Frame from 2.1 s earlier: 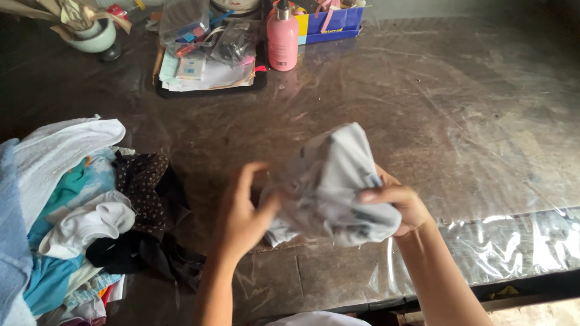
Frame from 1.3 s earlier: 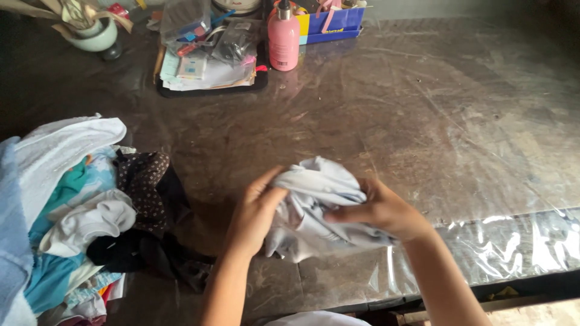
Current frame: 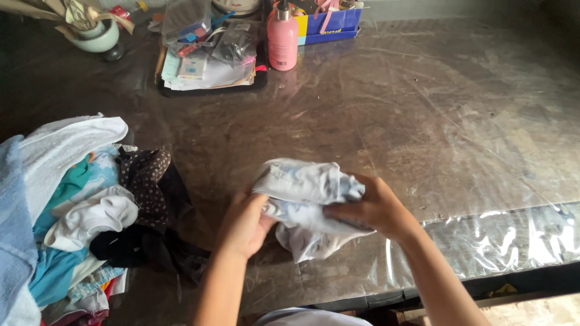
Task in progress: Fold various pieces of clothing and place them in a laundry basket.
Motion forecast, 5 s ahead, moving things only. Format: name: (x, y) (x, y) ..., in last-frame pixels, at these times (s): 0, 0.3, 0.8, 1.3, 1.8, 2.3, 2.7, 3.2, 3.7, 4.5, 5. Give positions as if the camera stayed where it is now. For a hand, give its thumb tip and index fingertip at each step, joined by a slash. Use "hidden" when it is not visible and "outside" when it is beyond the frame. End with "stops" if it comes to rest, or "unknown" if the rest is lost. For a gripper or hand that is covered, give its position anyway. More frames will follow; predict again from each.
white baby pants with blue shark print: (310, 205) (316, 210) (314, 212) (333, 203) (332, 200) (324, 203) (316, 186) (323, 182) (310, 164) (328, 75) (323, 117)
left hand: (271, 188)/(280, 178) (282, 194)/(296, 191) (276, 190)/(294, 192) (290, 179)/(310, 191) (314, 205)/(320, 207) (220, 167)/(240, 171) (143, 171)/(144, 168) (347, 118)/(351, 118) (302, 48)/(310, 28) outside outside
right hand: (329, 211)/(327, 189) (347, 177)/(343, 175) (342, 192)/(338, 180) (364, 199)/(338, 174) (337, 198)/(319, 197) (357, 165)/(342, 172) (419, 142)/(409, 135) (375, 115)/(362, 92) (367, 127)/(349, 97) outside outside

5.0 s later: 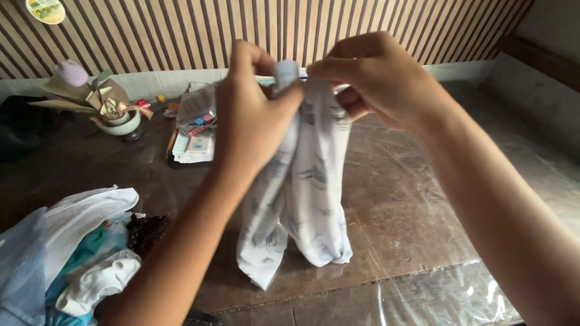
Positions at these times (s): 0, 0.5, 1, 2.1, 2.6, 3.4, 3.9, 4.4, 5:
white baby pants with blue shark print: (297, 177) (314, 188) (295, 143) (328, 257) (328, 253) (346, 249) (323, 248) (322, 253) (321, 257)
left hand: (294, 82)/(274, 72) (329, 114)/(292, 51) (258, 186)/(240, 177) (230, 303)/(226, 275) (228, 277)/(216, 278) (264, 273)/(256, 282) (222, 259)/(222, 269) (236, 282)/(217, 296) (232, 270)/(223, 264)
right hand: (315, 71)/(313, 80) (314, 60)/(306, 74) (392, 44)/(365, 54) (421, 250)/(434, 239) (256, 314)/(262, 268) (304, 233)/(297, 240) (329, 208)/(315, 213) (348, 168)/(329, 166) (318, 219)/(305, 198)

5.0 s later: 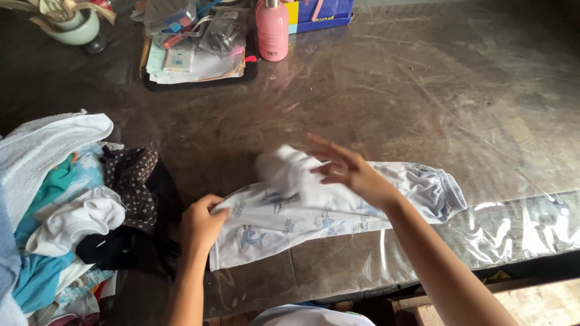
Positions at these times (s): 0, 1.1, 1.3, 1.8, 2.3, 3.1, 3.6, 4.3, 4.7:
white baby pants with blue shark print: (326, 201) (311, 199) (313, 200) (317, 202) (321, 201) (317, 209) stops
left hand: (230, 210)/(220, 203) (180, 231)/(175, 231) (171, 245)/(163, 243) (217, 199)/(204, 192) (262, 196)/(240, 190) (208, 227)/(195, 211) (217, 207)/(211, 188) (194, 193)/(193, 190) (214, 210)/(204, 187)
right hand: (328, 162)/(313, 136) (426, 185)/(441, 190) (431, 184)/(446, 187) (436, 208)/(446, 188) (439, 189)/(452, 193) (439, 188)/(454, 190) (322, 183)/(315, 172) (338, 163)/(339, 162) (372, 179)/(370, 167)

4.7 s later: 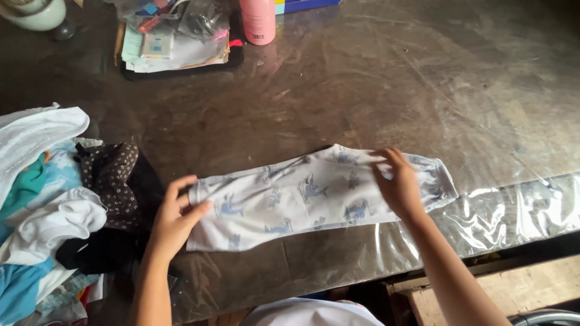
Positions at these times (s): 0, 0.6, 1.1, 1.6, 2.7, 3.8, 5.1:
white baby pants with blue shark print: (315, 195) (315, 196) (320, 197) (325, 192) (321, 186) (271, 196) (270, 195)
left hand: (209, 203)/(197, 180) (198, 210)/(181, 185) (194, 256)/(207, 230) (307, 215)/(290, 171) (349, 155)/(345, 144) (327, 190)/(318, 165) (298, 234)/(271, 182)
right hand: (372, 166)/(370, 154) (402, 200)/(410, 174) (405, 215)/(401, 210) (411, 176)/(420, 153) (443, 184)/(444, 186) (343, 204)/(357, 193) (313, 219)/(323, 198)

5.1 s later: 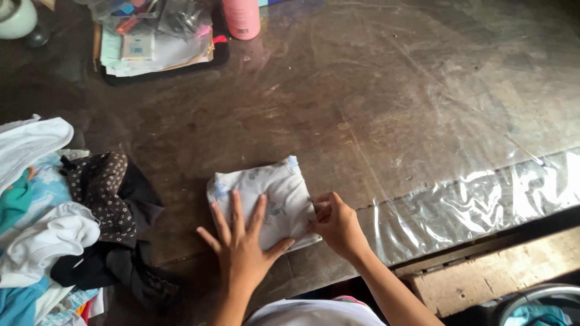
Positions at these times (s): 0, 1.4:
white baby pants with blue shark print: (263, 205) outside
left hand: (294, 244)/(262, 192) outside
right hand: (308, 225)/(318, 202) outside

